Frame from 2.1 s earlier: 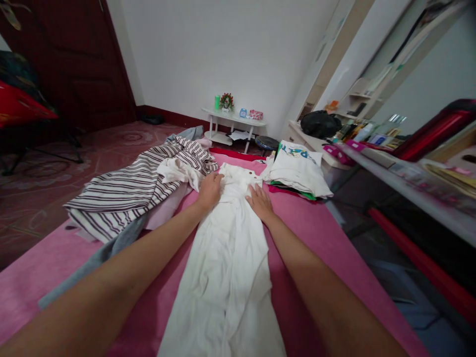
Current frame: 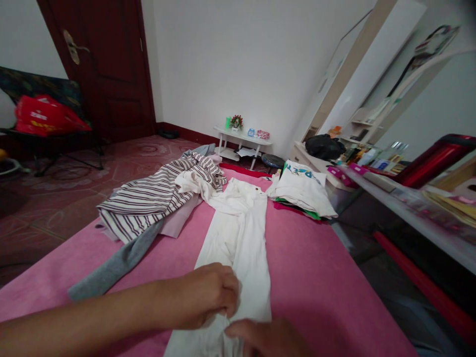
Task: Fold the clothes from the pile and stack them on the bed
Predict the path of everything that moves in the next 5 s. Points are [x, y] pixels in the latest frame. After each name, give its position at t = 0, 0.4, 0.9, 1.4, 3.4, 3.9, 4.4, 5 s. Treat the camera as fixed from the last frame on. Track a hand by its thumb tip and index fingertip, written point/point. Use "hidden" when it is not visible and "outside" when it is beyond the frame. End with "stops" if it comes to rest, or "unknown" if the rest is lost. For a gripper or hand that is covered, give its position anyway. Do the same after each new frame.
white long-sleeved top: [237, 248] [238, 245] [230, 243] [231, 241] [235, 241] [239, 248] [234, 253] [227, 257]
left hand: [223, 311]/[232, 319] [234, 325]/[237, 331] [196, 192]/[196, 176] [188, 181]/[185, 184] unknown
right hand: [236, 344]/[231, 329] [250, 227]/[250, 214] [237, 216]/[241, 204] [237, 215]/[241, 204] [257, 209]/[254, 201] [253, 202]/[252, 202] [257, 199]/[256, 199] [253, 310]/[236, 303]

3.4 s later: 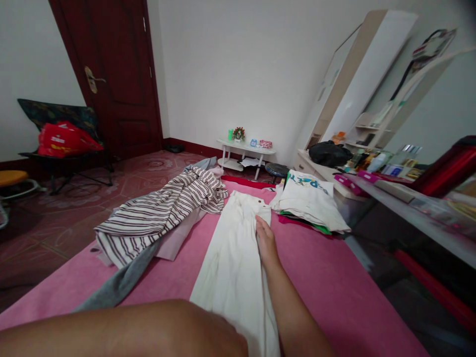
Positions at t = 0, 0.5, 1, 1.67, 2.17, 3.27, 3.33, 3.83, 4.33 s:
white long-sleeved top: [237, 263] [241, 270] [236, 276] [225, 286] [230, 291] [230, 288] [230, 288] [232, 274] [234, 279]
right hand: [259, 225]/[257, 216] [255, 217]/[254, 217] [259, 213]/[259, 213] outside/[234, 348] [265, 320]/[248, 324] [268, 304]/[256, 297] [268, 303]/[255, 295] [257, 311]/[246, 303] [265, 318]/[264, 288]

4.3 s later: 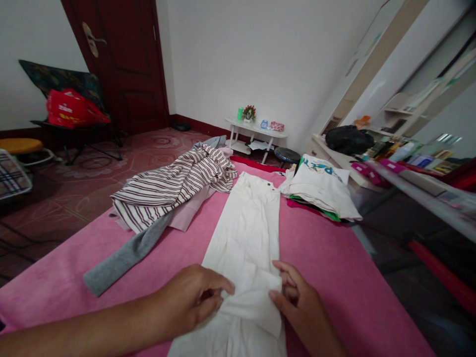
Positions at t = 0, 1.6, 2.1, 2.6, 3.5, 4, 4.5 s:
white long-sleeved top: [244, 253] [251, 226] [250, 227] [293, 174] [257, 220] [261, 221] [254, 248]
left hand: [218, 300]/[235, 295] [233, 206]/[230, 207] [241, 200]/[235, 190] [259, 164]/[260, 138] [267, 206]/[270, 195] [254, 197]/[246, 185] [245, 196]/[240, 191]
right hand: [272, 288]/[271, 263] [271, 213]/[270, 212] [270, 204]/[274, 201] unknown

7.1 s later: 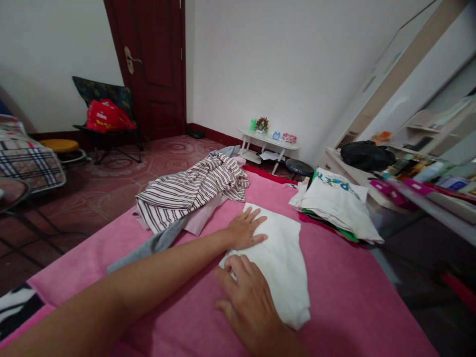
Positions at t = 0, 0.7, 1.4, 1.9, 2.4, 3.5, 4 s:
white long-sleeved top: [271, 260] [270, 257] [267, 263] [277, 254] [308, 240] [345, 198] [345, 194]
right hand: [220, 291]/[216, 276] [218, 294]/[217, 303] [288, 258]/[296, 265] [268, 253]/[281, 231] [316, 233]/[320, 222] [371, 197]/[381, 195] [320, 197]/[325, 193]

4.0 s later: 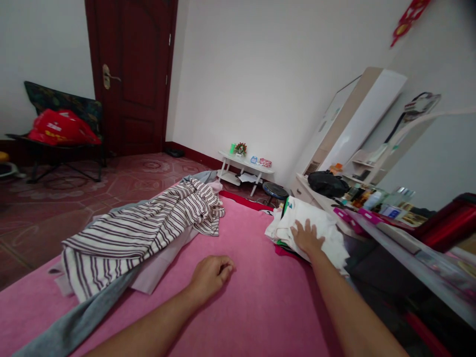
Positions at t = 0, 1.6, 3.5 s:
white long-sleeved top: [314, 226] [318, 245] [318, 245]
black and white striped shirt: [141, 230] [154, 223] [307, 353]
left hand: [229, 270]/[234, 273] [162, 212]/[161, 213] [270, 338]/[268, 333]
right hand: [293, 228]/[297, 223] [259, 264]/[261, 256] [288, 246]/[276, 233]

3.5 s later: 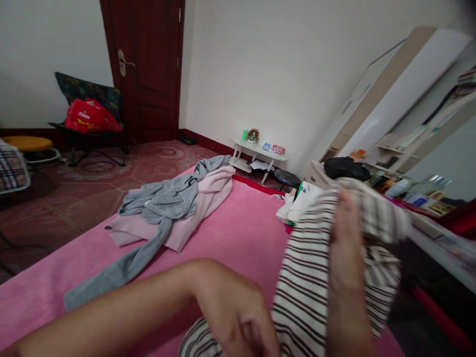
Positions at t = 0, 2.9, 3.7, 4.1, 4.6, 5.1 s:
black and white striped shirt: [316, 283] [265, 289] [264, 240] [264, 239] [243, 231] [241, 227]
left hand: [282, 285]/[280, 284] [225, 243]/[237, 239] [249, 303]/[267, 263] [247, 263]/[251, 265] [183, 175]/[184, 168] [206, 206]/[205, 194]
right hand: [302, 216]/[290, 207] [342, 232]/[343, 233] [280, 240]/[278, 239] [280, 241]/[279, 239] [278, 239]/[276, 237] [208, 301]/[207, 268]

